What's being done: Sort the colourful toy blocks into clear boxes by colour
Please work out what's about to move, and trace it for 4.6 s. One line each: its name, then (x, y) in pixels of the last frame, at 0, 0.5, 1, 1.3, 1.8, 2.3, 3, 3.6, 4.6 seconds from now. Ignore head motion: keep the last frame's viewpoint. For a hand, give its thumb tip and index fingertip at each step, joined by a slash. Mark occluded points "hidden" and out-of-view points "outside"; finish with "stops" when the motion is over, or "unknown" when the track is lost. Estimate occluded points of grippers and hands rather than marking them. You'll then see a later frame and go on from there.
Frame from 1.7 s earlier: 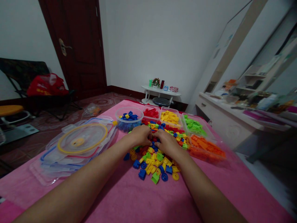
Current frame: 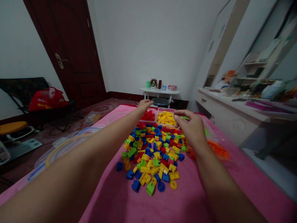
left hand: (155, 105)/(155, 104) (150, 131)/(157, 127) (146, 133)/(151, 133) (144, 143)/(148, 141) (152, 147)/(159, 145) (153, 140)/(156, 137) (155, 129)/(155, 130) (160, 127)/(158, 131) (163, 151)/(159, 149)
right hand: (174, 116)/(173, 114) (156, 136)/(153, 132) (159, 139)/(155, 139) (163, 142)/(158, 139) (166, 143)/(160, 139) (165, 138)/(162, 134) (158, 134)/(154, 125) (157, 131)/(155, 129) (163, 143)/(160, 138)

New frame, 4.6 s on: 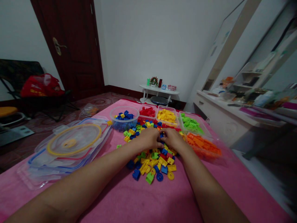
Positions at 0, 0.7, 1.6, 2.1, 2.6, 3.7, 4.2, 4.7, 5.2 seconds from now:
bunch of blue blocks: hidden hidden hidden (157, 133) hidden (130, 113) hidden hidden hidden
left hand: (163, 145)/(159, 143) (161, 145)/(159, 142) (159, 146)/(159, 142) (165, 127)/(162, 133) unknown
right hand: (163, 138)/(160, 134) (163, 133)/(159, 128) (161, 137)/(157, 132) (165, 130)/(161, 124) (160, 127)/(158, 124) (163, 124)/(161, 122) (161, 126)/(158, 126) (157, 131)/(154, 129) (154, 139)/(151, 135)

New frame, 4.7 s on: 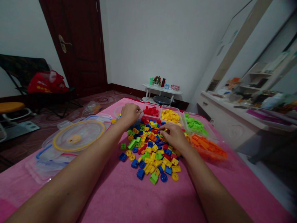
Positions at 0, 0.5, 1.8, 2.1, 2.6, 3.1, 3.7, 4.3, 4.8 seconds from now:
left hand: (142, 112)/(140, 112) (149, 127)/(153, 125) (165, 115)/(167, 125) (162, 131)/(160, 131) (157, 138)/(158, 137) (168, 166)/(174, 159) (164, 146)/(172, 148) (162, 118)/(163, 121) (172, 120)/(168, 126)
right hand: (162, 131)/(159, 129) (158, 139)/(155, 134) (165, 122)/(165, 122) (168, 130)/(167, 131) (168, 148)/(165, 144) (171, 150)/(165, 144) (168, 151)/(167, 147) (169, 122)/(174, 122) (169, 119)/(173, 121)

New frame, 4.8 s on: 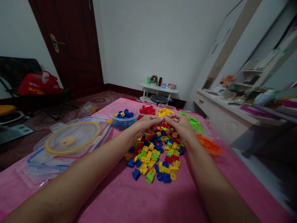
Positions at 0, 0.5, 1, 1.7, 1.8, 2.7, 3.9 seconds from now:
pile of mixed colourful blocks: (153, 154) (153, 154) (153, 154) (154, 142) (156, 140) (160, 151) (158, 152)
handful of red blocks: (160, 125) (158, 128) (152, 111) (151, 110) hidden hidden hidden
left hand: (166, 119)/(163, 124) (160, 115)/(165, 123) (152, 104)/(155, 107) (157, 99)/(158, 104) (157, 107)/(156, 111) (154, 137)/(152, 128) (154, 128)/(158, 128)
right hand: (164, 117)/(168, 119) (160, 120)/(162, 119) (176, 110)/(175, 113) (126, 161)/(123, 144) (118, 175)/(116, 156) (164, 133)/(161, 127) (168, 139)/(164, 133)

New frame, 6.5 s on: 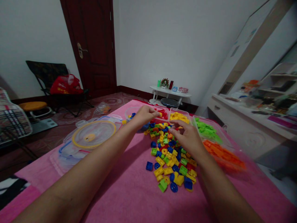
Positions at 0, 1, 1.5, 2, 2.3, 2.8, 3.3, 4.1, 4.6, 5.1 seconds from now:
green toy blocks: hidden hidden hidden hidden hidden hidden hidden (164, 142) (187, 125) (207, 127)
left hand: (161, 115)/(160, 119) (166, 124)/(169, 124) (132, 114)/(134, 115) (140, 111)/(141, 111) (175, 119)/(174, 123) (163, 123)/(163, 130) (162, 127)/(160, 133) stops
right hand: (170, 129)/(168, 123) (172, 135)/(173, 133) (169, 133)/(170, 131) (172, 129)/(173, 126) (178, 124)/(177, 118) (173, 134)/(171, 134) (179, 119)/(179, 116) (167, 144)/(161, 140) (185, 127)/(183, 127) (206, 120)/(209, 115)

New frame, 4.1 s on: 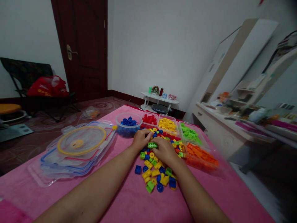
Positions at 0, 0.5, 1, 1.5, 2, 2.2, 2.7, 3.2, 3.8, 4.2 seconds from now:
pile of mixed colourful blocks: (158, 162) (158, 162) (158, 162) (160, 158) (153, 157) (151, 160) (152, 156) (154, 155) stops
green toy blocks: (152, 146) (171, 129) (188, 131) hidden hidden hidden hidden hidden hidden hidden
right hand: (154, 148)/(150, 144) (169, 131)/(168, 131) (187, 125)/(189, 120) (168, 197)/(171, 166) (156, 146)/(159, 137) (145, 145)/(145, 143) (157, 141)/(157, 139) (166, 145)/(166, 144) (164, 143)/(168, 143) (162, 148)/(166, 147)

